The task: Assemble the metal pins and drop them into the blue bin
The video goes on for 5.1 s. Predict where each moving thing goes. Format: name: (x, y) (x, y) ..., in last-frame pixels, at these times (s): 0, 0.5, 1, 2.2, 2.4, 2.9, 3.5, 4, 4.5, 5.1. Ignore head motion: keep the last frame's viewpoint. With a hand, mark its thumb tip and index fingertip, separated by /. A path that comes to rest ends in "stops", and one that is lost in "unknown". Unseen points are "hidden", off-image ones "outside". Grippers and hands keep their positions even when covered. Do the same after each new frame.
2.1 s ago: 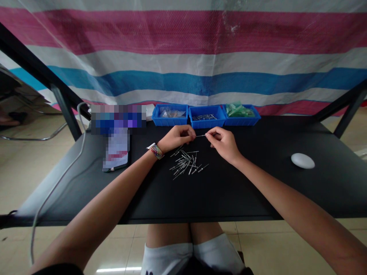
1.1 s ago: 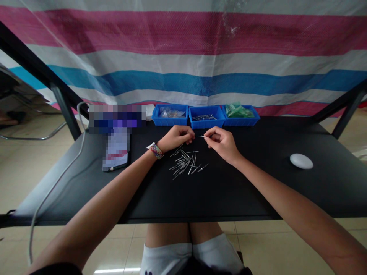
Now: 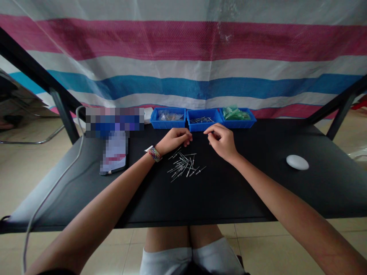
thin metal pin: (190, 154) (191, 155) (196, 141) (195, 137) (195, 137) (196, 138) (197, 137) hidden hidden hidden
left hand: (193, 136)/(191, 141) (193, 136)/(191, 141) (193, 143)/(192, 143) (192, 134)/(188, 141) (192, 135)/(189, 141) (191, 137)/(190, 143) (193, 135)/(193, 143) (191, 131)/(193, 138) (187, 125)/(190, 132) (187, 124)/(189, 132)
right hand: (210, 133)/(205, 136) (195, 155)/(194, 155) (198, 141)/(198, 141) (200, 139)/(202, 139) (200, 138)/(201, 139) (200, 136)/(202, 139) (200, 137)/(203, 137) (212, 123)/(211, 120) (194, 148)/(187, 149) (194, 151)/(183, 156)

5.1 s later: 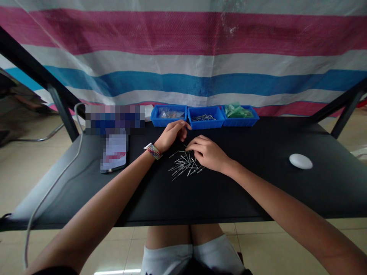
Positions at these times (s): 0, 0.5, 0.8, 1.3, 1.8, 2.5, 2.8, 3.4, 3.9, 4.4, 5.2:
thin metal pin: hidden (190, 152) (191, 152) (194, 146) (193, 138) (197, 135) stops
left hand: (188, 121)/(190, 130) (189, 123)/(191, 133) (189, 123)/(191, 133) (190, 123)/(191, 134) (192, 127)/(191, 136) (194, 134)/(192, 137) (194, 133)/(192, 138) (193, 135)/(191, 139) (194, 136)/(192, 138) (196, 135)/(192, 140) (196, 135)/(193, 142)
right hand: (195, 149)/(184, 154) (194, 148)/(190, 152) (195, 148)/(188, 153) (195, 148)/(197, 149) (198, 141)/(199, 143) (201, 135)/(204, 135) stops

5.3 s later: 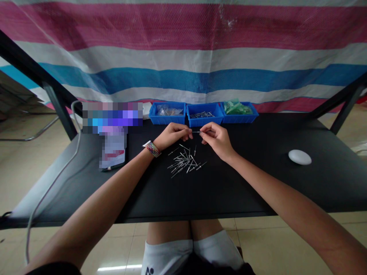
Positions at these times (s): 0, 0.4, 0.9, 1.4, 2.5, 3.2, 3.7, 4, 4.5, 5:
thin metal pin: (195, 150) (195, 150) (195, 150) (195, 150) (195, 150) (195, 150) (195, 152) (196, 151) (196, 135) (197, 133)
left hand: (194, 131)/(192, 139) (193, 128)/(191, 139) (193, 132)/(191, 137) (194, 131)/(191, 139) (191, 128)/(191, 137) (191, 130)/(191, 137) (189, 126)/(191, 136) (189, 126)/(191, 135) (193, 133)/(192, 134) (195, 132)/(191, 136)
right hand: (199, 133)/(202, 133) (201, 130)/(203, 133) (199, 131)/(202, 133) (199, 133)/(202, 133) (204, 128)/(205, 129) (208, 134)/(202, 135) (201, 148)/(197, 151) (200, 149)/(198, 151) (201, 136)/(201, 138) (200, 134)/(201, 134)

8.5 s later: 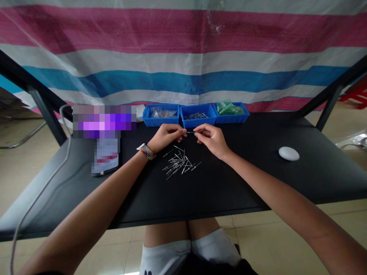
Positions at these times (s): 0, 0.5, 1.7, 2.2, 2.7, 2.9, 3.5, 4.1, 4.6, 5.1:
thin metal pin: (178, 148) (178, 148) (180, 147) (183, 142) (183, 136) (185, 132) (186, 131) stops
left hand: (188, 131)/(186, 137) (187, 129)/(186, 136) (180, 120)/(182, 131) (180, 121)/(182, 132) (185, 131)/(183, 133) (185, 133)/(184, 133) (185, 130)/(184, 130) (185, 132)/(184, 133) (186, 127)/(186, 137) (186, 128)/(184, 134)
right hand: (194, 134)/(194, 132) (194, 131)/(196, 133) (186, 144)/(176, 150) (187, 141)/(181, 143) (187, 137)/(184, 140) (188, 133)/(186, 134) (189, 131)/(190, 130) (188, 127)/(191, 132) (189, 131)/(191, 130) (191, 126)/(193, 128)

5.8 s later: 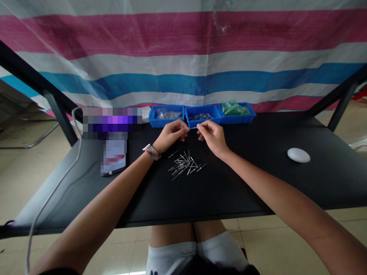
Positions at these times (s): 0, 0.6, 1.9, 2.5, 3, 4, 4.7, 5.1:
thin metal pin: (193, 128) (193, 129) (192, 131) (193, 129) (193, 128) (193, 128) (201, 119) hidden
right hand: (197, 125)/(199, 130) (197, 127)/(198, 129) (194, 129)/(196, 129) (195, 127)/(197, 131) (195, 128)/(198, 128) (196, 124)/(199, 130) (205, 119)/(206, 120) (210, 118)/(209, 122)

